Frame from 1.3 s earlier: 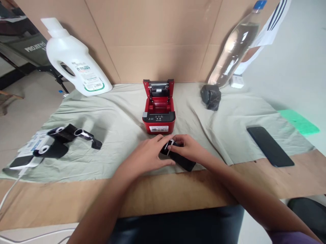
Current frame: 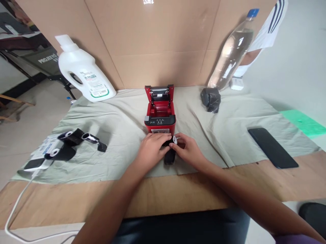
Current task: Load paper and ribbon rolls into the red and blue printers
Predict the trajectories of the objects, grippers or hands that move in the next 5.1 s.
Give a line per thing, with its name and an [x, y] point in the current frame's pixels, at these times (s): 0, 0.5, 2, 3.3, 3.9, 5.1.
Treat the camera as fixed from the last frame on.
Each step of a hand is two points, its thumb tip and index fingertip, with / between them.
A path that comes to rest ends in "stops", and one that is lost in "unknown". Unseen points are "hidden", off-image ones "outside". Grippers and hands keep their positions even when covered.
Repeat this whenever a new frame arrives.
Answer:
black roll with white core: [171, 142] [172, 143] [87, 126] [78, 131] stops
black and white paper roll: [73, 137] [73, 137] [73, 137] [73, 137] [70, 138] [64, 137]
left hand: [169, 144]/[172, 139] [169, 146]/[174, 140] [98, 126]/[91, 123] [69, 135]/[69, 131] [74, 137]/[76, 131] [87, 142]/[89, 134]

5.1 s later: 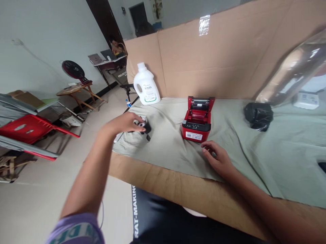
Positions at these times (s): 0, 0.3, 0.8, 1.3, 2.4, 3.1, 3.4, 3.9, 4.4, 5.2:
black and white paper roll: [139, 124] [196, 133] [193, 134] [191, 135] [179, 125] [181, 125] [182, 126] [182, 126] [181, 125] [183, 127]
black paper strip: hidden hidden hidden hidden [208, 128] [233, 120] [233, 121] [222, 115] [220, 100] [224, 101]
left hand: [145, 131]/[145, 126] [190, 140]/[196, 133] [187, 139]/[191, 132] [189, 140]/[191, 132] [178, 128]/[181, 127] [180, 130]/[182, 128] [181, 130]/[183, 128] [181, 129]/[182, 127] [179, 129]/[182, 127] [183, 132]/[182, 124]
right hand: [203, 149]/[202, 146] [209, 129]/[201, 131] [196, 137]/[193, 132] [198, 140]/[193, 131] [210, 124]/[204, 120] [237, 126]/[236, 117] [238, 127]/[240, 118] [230, 116]/[230, 116] [221, 99]/[220, 101] [215, 110]/[214, 112]

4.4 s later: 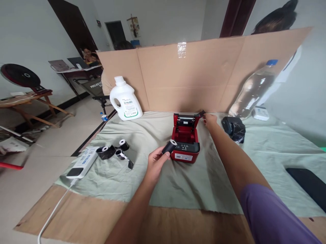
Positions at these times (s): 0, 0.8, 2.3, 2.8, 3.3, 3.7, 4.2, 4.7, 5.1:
black and white paper roll: [170, 147] [172, 150] [177, 152] [170, 154] [169, 153] [168, 153] [165, 150] [168, 152] [168, 153]
black paper strip: [201, 114] [210, 121] stops
left hand: [169, 152]/[170, 148] [173, 156]/[171, 147] [177, 159]/[175, 148] [173, 157]/[170, 148] [171, 155]/[170, 148] [169, 153]/[169, 147] [165, 150]/[164, 146] [168, 153]/[172, 155] [158, 155]/[177, 161]
right hand: [202, 113]/[201, 115] [204, 131]/[202, 131] [182, 153]/[179, 150] [180, 155]/[179, 156] [182, 154]/[181, 155] [183, 154]/[182, 156] [193, 158]/[190, 155] [177, 158]/[175, 156] [177, 158]/[179, 152]

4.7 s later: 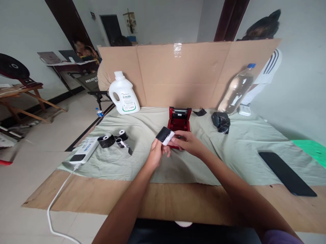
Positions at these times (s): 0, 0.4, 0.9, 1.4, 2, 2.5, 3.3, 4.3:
red printer: [179, 123] [179, 123] [179, 123] [179, 123] [184, 126] [174, 129] [160, 136] [167, 131]
black and white paper roll: [164, 136] [165, 137] [176, 122] [178, 121] [179, 125] [178, 126] hidden hidden
left hand: [164, 136]/[167, 139] [156, 137]/[171, 144] [175, 125]/[173, 128] [176, 120]/[176, 123] [177, 123]/[179, 124] [175, 124]/[176, 125] [177, 124]/[177, 126] [172, 126]/[170, 115]
right hand: [171, 139]/[170, 140] [172, 140]/[173, 136] [182, 127]/[182, 124] [182, 127]/[181, 125] [190, 111]/[189, 110] [189, 114]/[190, 111] [188, 125]/[189, 118] [188, 129]/[188, 118]

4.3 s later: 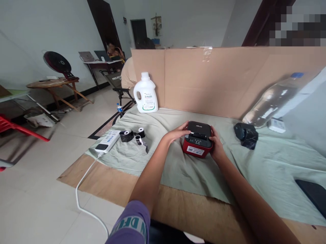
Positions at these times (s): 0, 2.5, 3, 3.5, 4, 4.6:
red printer: [198, 140] [195, 146] [194, 142] [197, 140] [200, 138] [202, 137]
left hand: [193, 132]/[190, 120] [192, 127]/[189, 124] [190, 131]/[188, 131] [189, 132]/[187, 133] [194, 135]/[195, 129] [199, 133]/[200, 134]

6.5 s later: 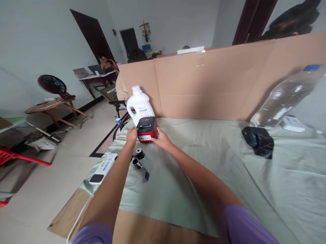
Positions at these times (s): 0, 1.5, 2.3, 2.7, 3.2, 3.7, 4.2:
small dark blue printer: [258, 142] [220, 160] [217, 168] [218, 167] [220, 169] [217, 163] [216, 163]
left hand: [136, 128]/[135, 126] [211, 181]/[208, 183] [202, 176]/[206, 161] [198, 173]/[205, 162] [211, 171]/[205, 160] stops

